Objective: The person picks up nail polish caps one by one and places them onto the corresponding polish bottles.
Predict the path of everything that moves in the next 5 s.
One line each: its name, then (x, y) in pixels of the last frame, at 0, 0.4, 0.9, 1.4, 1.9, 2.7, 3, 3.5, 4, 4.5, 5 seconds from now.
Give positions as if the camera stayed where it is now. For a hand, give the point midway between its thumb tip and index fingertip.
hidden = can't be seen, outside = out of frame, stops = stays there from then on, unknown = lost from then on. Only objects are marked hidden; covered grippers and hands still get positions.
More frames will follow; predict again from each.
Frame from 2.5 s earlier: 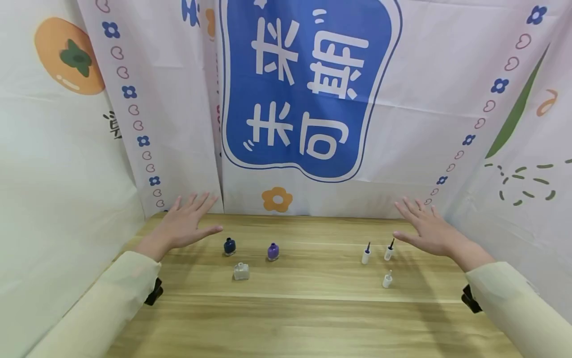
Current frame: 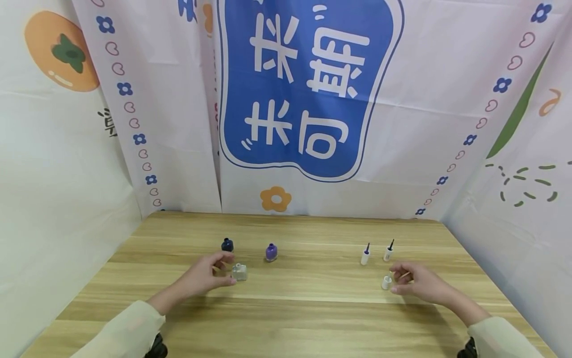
clear nail polish bottle: (240, 272) (240, 272) (239, 272) (239, 272) (240, 272) (244, 261) (247, 261) (256, 263) (265, 261) (277, 258) (284, 257)
white cap with clear brush: (386, 282) (386, 282) (387, 282) (386, 282) (387, 280) (385, 265) (382, 263) (372, 258) (355, 254) (342, 247) (333, 241)
left hand: (229, 268) (231, 272) (232, 273) (232, 273) (232, 272) (235, 261) (239, 262) (248, 263) (258, 262) (270, 259) (277, 257)
right hand: (381, 280) (379, 284) (377, 286) (377, 285) (378, 282) (375, 268) (373, 265) (362, 263) (346, 259) (332, 250) (321, 244)

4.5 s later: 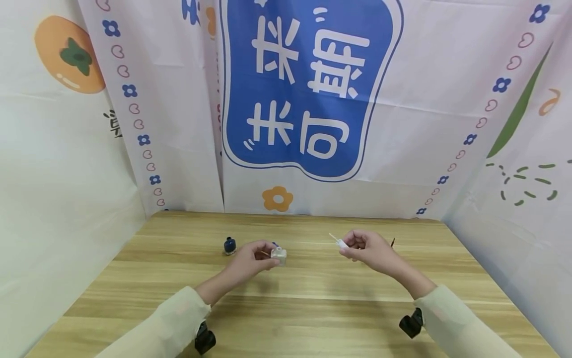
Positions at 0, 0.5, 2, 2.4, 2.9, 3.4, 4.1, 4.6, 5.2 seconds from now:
clear nail polish bottle: (279, 257) (286, 255) (298, 260) stops
white cap with clear brush: (343, 245) (333, 239) (314, 240) (313, 242) (309, 246) stops
left hand: (272, 257) (279, 255) (291, 260) stops
right hand: (333, 249) (322, 242) (303, 242) (301, 246) (298, 249) (295, 251) stops

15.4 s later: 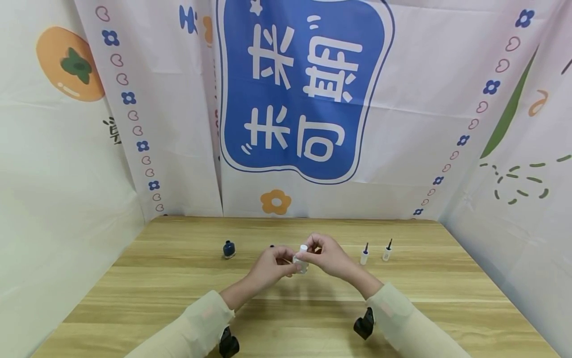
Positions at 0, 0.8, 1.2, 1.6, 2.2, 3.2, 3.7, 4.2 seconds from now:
clear nail polish bottle: (301, 265) (301, 263) (301, 263) (302, 265) (305, 264) (313, 267) (317, 268) (318, 270)
white cap with clear brush: (303, 251) (303, 249) (302, 249) (303, 250) (307, 251) (315, 254) (319, 256) (320, 258)
left hand: (293, 263) (292, 263) (292, 263) (294, 264) (296, 261) (304, 264) (308, 266) (309, 268)
right hand: (293, 254) (291, 253) (291, 253) (293, 252) (298, 253) (305, 256) (310, 258) (310, 260)

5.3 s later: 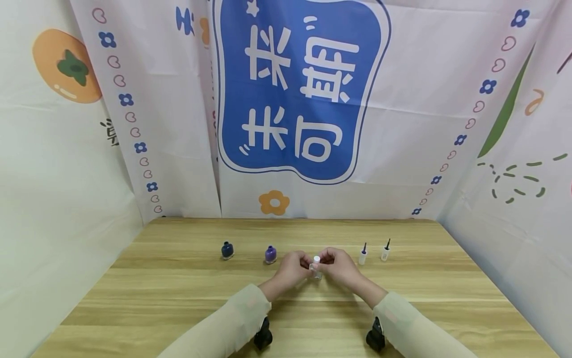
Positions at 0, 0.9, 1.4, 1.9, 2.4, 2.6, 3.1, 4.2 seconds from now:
left hand: (306, 270) (304, 267) (301, 257) (278, 242) (239, 224) (227, 222) (216, 231) (223, 251)
right hand: (307, 263) (309, 258) (321, 249) (347, 236) (379, 224) (387, 224) (394, 236) (377, 255)

